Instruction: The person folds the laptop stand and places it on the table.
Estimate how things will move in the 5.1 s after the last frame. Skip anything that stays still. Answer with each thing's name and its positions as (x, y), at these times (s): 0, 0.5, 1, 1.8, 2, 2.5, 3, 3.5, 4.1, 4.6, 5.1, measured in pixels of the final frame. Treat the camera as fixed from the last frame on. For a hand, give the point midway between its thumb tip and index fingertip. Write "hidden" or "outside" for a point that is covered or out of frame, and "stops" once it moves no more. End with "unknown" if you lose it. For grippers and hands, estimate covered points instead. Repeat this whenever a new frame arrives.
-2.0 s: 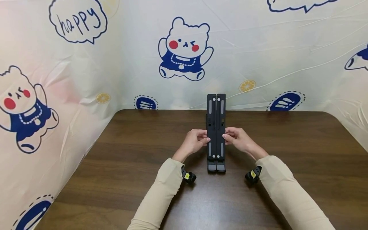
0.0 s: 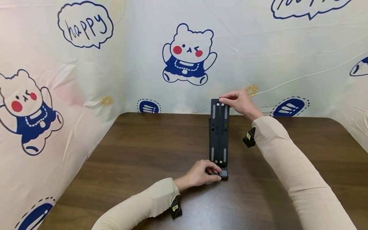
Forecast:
black folding laptop stand: (219, 138) (219, 137) (220, 138) (226, 140) (227, 140) stops
left hand: (215, 176) (215, 178) (217, 178) (206, 178) (202, 176) (197, 173) (196, 171) (195, 168) (196, 170) (192, 163) (190, 156)
right hand: (214, 99) (214, 100) (215, 100) (231, 104) (235, 106) (241, 111) (244, 113) (243, 112) (243, 113) (247, 115) (248, 114)

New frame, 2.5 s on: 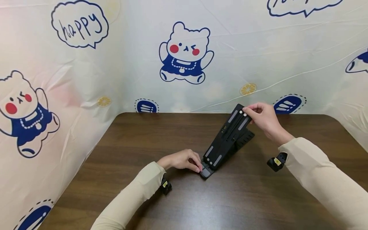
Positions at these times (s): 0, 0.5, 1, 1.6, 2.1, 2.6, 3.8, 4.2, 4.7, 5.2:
left hand: (196, 172) (194, 171) (194, 168) (194, 170) (191, 162) (189, 155) (190, 149) stops
right hand: (239, 110) (241, 112) (240, 110) (241, 111) (244, 113) (245, 113) (251, 112) (257, 133) (254, 146) (254, 148)

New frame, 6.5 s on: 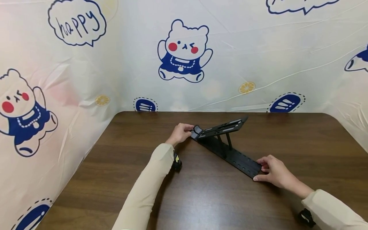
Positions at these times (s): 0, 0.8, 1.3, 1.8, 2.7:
black folding laptop stand: (224, 144) (221, 148) (219, 150) stops
left hand: (187, 130) (192, 126) (199, 123) (203, 123) (202, 137)
right hand: (250, 171) (241, 183) (233, 189) (225, 193) (222, 146)

